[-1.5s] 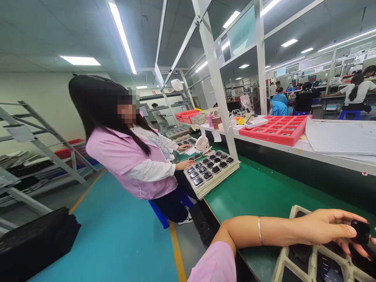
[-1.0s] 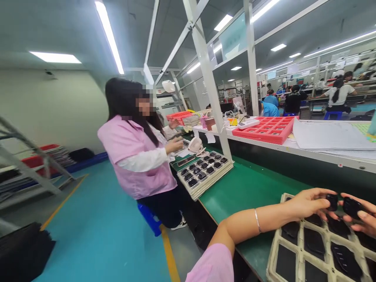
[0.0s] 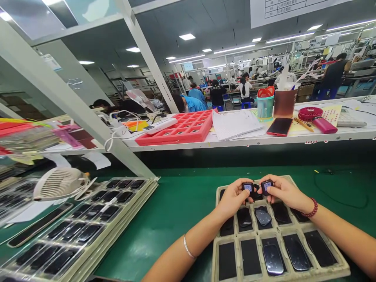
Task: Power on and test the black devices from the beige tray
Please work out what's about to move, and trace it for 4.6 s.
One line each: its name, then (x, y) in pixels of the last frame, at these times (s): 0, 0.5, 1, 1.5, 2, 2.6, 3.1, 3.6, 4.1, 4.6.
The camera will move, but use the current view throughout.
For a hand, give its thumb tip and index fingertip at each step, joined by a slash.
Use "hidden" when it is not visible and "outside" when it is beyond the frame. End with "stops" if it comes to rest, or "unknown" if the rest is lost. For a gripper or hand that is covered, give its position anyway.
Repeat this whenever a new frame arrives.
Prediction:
right hand: (264, 189)/(259, 184) (265, 186)/(261, 184) (265, 186)/(261, 184) (265, 193)/(261, 183) (265, 193)/(259, 185) (265, 192)/(259, 182) (267, 196)/(260, 182) (267, 190)/(260, 187) (266, 190)/(258, 187) (267, 194)/(258, 180)

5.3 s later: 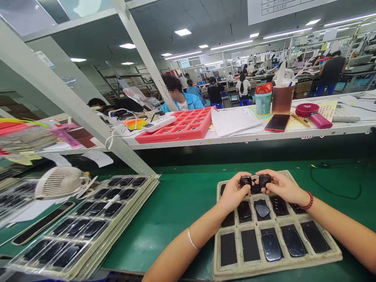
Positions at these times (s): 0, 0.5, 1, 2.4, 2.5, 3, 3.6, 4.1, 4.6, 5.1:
right hand: (265, 188)/(256, 176) (265, 187)/(256, 176) (266, 187)/(256, 175) (265, 189)/(255, 177) (265, 188)/(255, 177) (263, 187)/(254, 180) (264, 182)/(256, 184) (265, 186)/(258, 175) (265, 187)/(258, 177) (263, 183)/(260, 182)

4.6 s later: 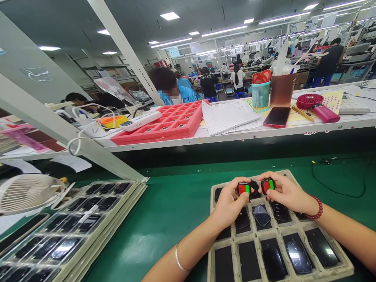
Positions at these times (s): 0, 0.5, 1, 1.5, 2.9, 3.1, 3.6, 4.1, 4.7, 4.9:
black smartwatch body: (244, 189) (245, 191) (245, 193) (246, 190) (245, 187) (243, 187) (242, 185) (239, 177) (244, 183) (246, 186)
black smartwatch body: (268, 186) (269, 188) (271, 189) (269, 187) (264, 184) (264, 183) (265, 180) (269, 170) (266, 180) (269, 183)
left hand: (251, 193)/(251, 182) (251, 191)/(253, 187) (249, 188)/(252, 188) (252, 195)/(253, 184) (252, 193)/(251, 179) (250, 194)/(249, 178) (251, 195)/(246, 174) (241, 181)/(245, 172) (253, 195)/(248, 173) (253, 193)/(251, 177)
right hand: (266, 194)/(257, 182) (264, 190)/(259, 188) (265, 188)/(262, 191) (266, 192)/(260, 186) (266, 194)/(255, 178) (265, 194)/(255, 178) (265, 191)/(258, 167) (273, 166)/(259, 171) (265, 192)/(259, 173) (265, 192)/(260, 180)

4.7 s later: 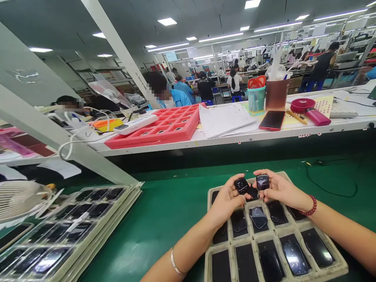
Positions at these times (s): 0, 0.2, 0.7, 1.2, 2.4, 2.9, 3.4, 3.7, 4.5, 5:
black smartwatch body: (241, 186) (243, 189) (243, 190) (244, 190) (243, 190) (243, 191) (243, 191) (243, 191) (245, 192) (246, 193)
black smartwatch body: (263, 182) (265, 184) (265, 187) (264, 188) (265, 188) (264, 188) (265, 188) (266, 188) (262, 187) (291, 240)
left hand: (250, 197)/(245, 176) (250, 195)/(248, 179) (250, 196)/(250, 183) stops
right hand: (262, 194)/(255, 175) (262, 194)/(256, 182) (263, 195)/(256, 186) (262, 197)/(256, 188) (262, 197)/(255, 190) (262, 191)/(254, 187) (263, 196)/(256, 189) (265, 197)/(258, 191) (265, 184)/(254, 179) (316, 266)/(279, 236)

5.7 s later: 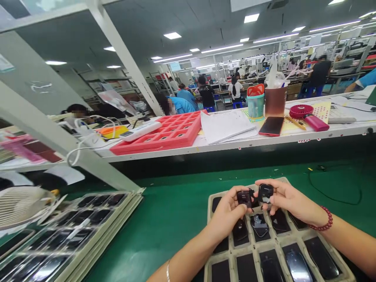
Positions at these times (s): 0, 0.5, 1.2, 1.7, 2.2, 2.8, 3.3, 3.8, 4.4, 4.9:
black smartwatch body: (244, 198) (244, 200) (244, 203) (244, 201) (246, 195) (248, 200) (249, 196) (245, 194) (243, 197) (238, 209)
black smartwatch body: (266, 193) (267, 196) (269, 199) (264, 199) (261, 191) (261, 198) (264, 196) (261, 196) (262, 196) (262, 204)

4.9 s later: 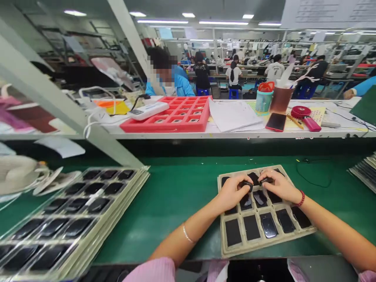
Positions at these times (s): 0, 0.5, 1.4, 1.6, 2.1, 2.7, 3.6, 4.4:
black smartwatch body: (245, 185) (236, 231) (227, 230) stops
black smartwatch body: (266, 181) (248, 227) stops
black smartwatch body: (269, 226) (269, 226) (244, 170) (247, 170) (247, 171) (246, 175) stops
black smartwatch body: (285, 221) (284, 221) (263, 165) (259, 165) (259, 170) (260, 173) (260, 176) (260, 177)
left hand: (249, 188)/(253, 186) (245, 226)/(250, 220) (253, 171)/(252, 166) (252, 171)/(251, 163) (251, 171)/(251, 165) (252, 173)/(252, 169) (252, 176)/(253, 172) (253, 174)/(254, 173)
right hand: (262, 186)/(259, 184) (273, 213)/(273, 219) (264, 164)/(260, 160) (265, 167)/(259, 158) (263, 171)/(256, 162) (263, 172)/(256, 167) (260, 174)/(255, 173) (261, 172)/(256, 175)

